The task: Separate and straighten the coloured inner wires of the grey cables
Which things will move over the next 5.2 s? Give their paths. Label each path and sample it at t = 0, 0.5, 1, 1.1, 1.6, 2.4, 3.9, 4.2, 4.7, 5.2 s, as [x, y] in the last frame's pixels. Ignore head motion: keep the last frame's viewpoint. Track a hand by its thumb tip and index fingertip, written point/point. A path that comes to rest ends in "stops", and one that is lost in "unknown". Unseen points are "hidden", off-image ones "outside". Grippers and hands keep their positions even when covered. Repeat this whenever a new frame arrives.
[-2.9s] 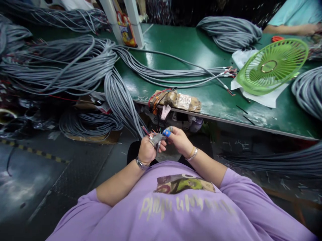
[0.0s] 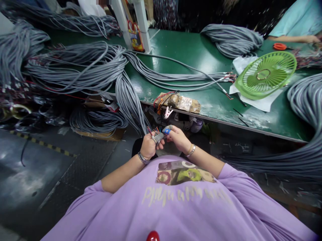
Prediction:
grey cable with coloured inner wires: [156, 135] [159, 135] [156, 133] [156, 131] [160, 122] [160, 126] [161, 124] stops
left hand: [163, 133]/[162, 139] [166, 136]/[164, 142] [161, 131]/[160, 136] [161, 129]/[161, 135] [167, 122]/[167, 126] [167, 125]/[167, 131] [167, 122]/[166, 128] [166, 121]/[165, 126] [167, 122]/[166, 127] [164, 123]/[164, 127]
right hand: [164, 131]/[165, 132] [161, 131]/[163, 132] [172, 119]/[169, 124] [174, 114]/[169, 122] [174, 106]/[166, 114] [176, 106]/[166, 113] [172, 107]/[166, 111] [172, 105]/[166, 112] [170, 105]/[167, 111] [174, 106]/[167, 112]

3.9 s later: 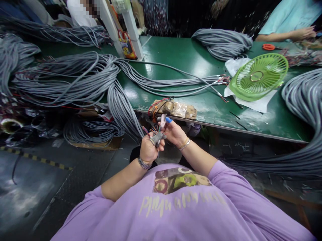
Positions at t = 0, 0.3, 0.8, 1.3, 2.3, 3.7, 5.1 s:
grey cable with coloured inner wires: [156, 134] [156, 133] [156, 133] [154, 134] [155, 134] [154, 136] [154, 143]
left hand: [162, 133]/[162, 138] [161, 131]/[161, 136] [163, 132]/[162, 137] [159, 133]/[160, 136] [159, 133]/[159, 137] [159, 134]/[159, 138] [162, 144]/[163, 147]
right hand: [167, 115]/[161, 119] [167, 113]/[161, 120] [165, 113]/[163, 120] [169, 114]/[162, 120] [171, 112]/[160, 121] [171, 116]/[162, 124] [164, 136]/[163, 134]

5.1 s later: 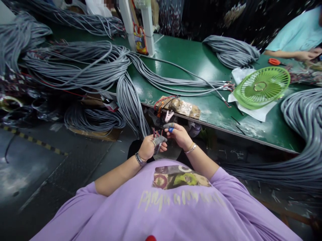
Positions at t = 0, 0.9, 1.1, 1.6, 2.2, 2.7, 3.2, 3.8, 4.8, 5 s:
grey cable with coloured inner wires: [157, 136] [157, 135] [156, 134] [155, 132] [160, 125] [161, 126] [160, 128] [161, 126] stops
left hand: [165, 138]/[165, 141] [165, 135]/[164, 140] [163, 134]/[163, 139] [161, 131]/[160, 135] [167, 125]/[167, 129] [167, 126]/[167, 131] [166, 127]/[165, 132] [167, 124]/[167, 128] [163, 125]/[162, 128] [163, 124]/[163, 127]
right hand: [167, 130]/[166, 129] [160, 131]/[163, 132] [161, 131]/[163, 133] [169, 122]/[168, 127] [173, 112]/[172, 119] [174, 107]/[167, 116] [173, 110]/[165, 117] stops

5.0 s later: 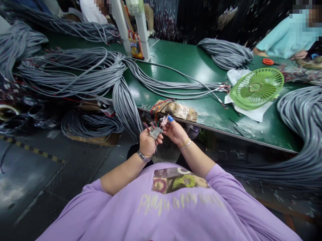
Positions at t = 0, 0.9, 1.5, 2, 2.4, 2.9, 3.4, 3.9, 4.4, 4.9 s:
grey cable with coloured inner wires: [155, 130] [155, 132] [157, 142] [164, 143] [164, 151] [157, 148] [154, 143] [156, 145] stops
left hand: [160, 129]/[160, 131] [160, 132]/[161, 135] [162, 133]/[165, 133] [167, 147]/[168, 137] [168, 152]/[165, 150] [162, 149]/[160, 151] [156, 143]/[156, 145] [158, 145]/[158, 148] [158, 145]/[158, 147] [161, 146]/[160, 150]
right hand: [168, 115]/[163, 121] [173, 114]/[163, 120] [175, 120]/[170, 125] [161, 144]/[164, 142] [168, 147]/[169, 147] [159, 145]/[161, 144] [160, 144]/[162, 145] [160, 142]/[161, 143] [158, 142]/[161, 143] [159, 143]/[163, 144]

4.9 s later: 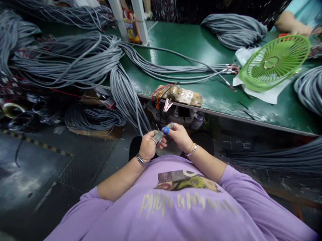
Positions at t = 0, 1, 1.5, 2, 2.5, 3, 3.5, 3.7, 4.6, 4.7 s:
grey cable with coloured inner wires: [159, 133] [160, 133] [160, 133] [160, 125] [163, 119] [162, 120] [161, 121] stops
left hand: [164, 133]/[163, 137] [163, 132]/[163, 136] [162, 132]/[161, 135] [162, 122]/[160, 126] [166, 117]/[164, 121] [166, 119]/[164, 123] [164, 119]/[162, 122] [163, 117]/[162, 120] stops
right hand: [162, 129]/[166, 131] [162, 127]/[165, 129] [166, 128]/[167, 131] [176, 106]/[170, 115] [173, 99]/[165, 109] [175, 97]/[165, 106] [170, 103]/[166, 108] [172, 101]/[168, 109] [172, 99]/[164, 106] [170, 100]/[165, 106]

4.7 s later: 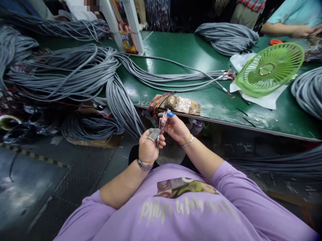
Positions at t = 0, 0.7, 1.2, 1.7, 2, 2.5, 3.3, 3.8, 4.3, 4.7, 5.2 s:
grey cable with coloured inner wires: [159, 133] [160, 133] [160, 139] [168, 144] [165, 141] [159, 135] [161, 130] [160, 131] [158, 130] [158, 130] [159, 137]
left hand: [159, 130]/[158, 132] [161, 129]/[159, 132] [162, 137]/[161, 139] [170, 143]/[168, 150] [167, 140]/[166, 145] [161, 133]/[160, 137] [163, 127]/[161, 132] [162, 129]/[160, 134] [160, 129]/[160, 134] [159, 130]/[160, 134] [163, 137]/[162, 142]
right hand: [168, 110]/[162, 116] [169, 108]/[163, 115] [166, 125]/[165, 131] [164, 137]/[168, 136] [166, 132]/[169, 133] [173, 109]/[169, 119] [170, 107]/[164, 117] [175, 107]/[164, 117] [170, 109]/[165, 116] [163, 121]/[162, 126] [160, 133]/[163, 133]

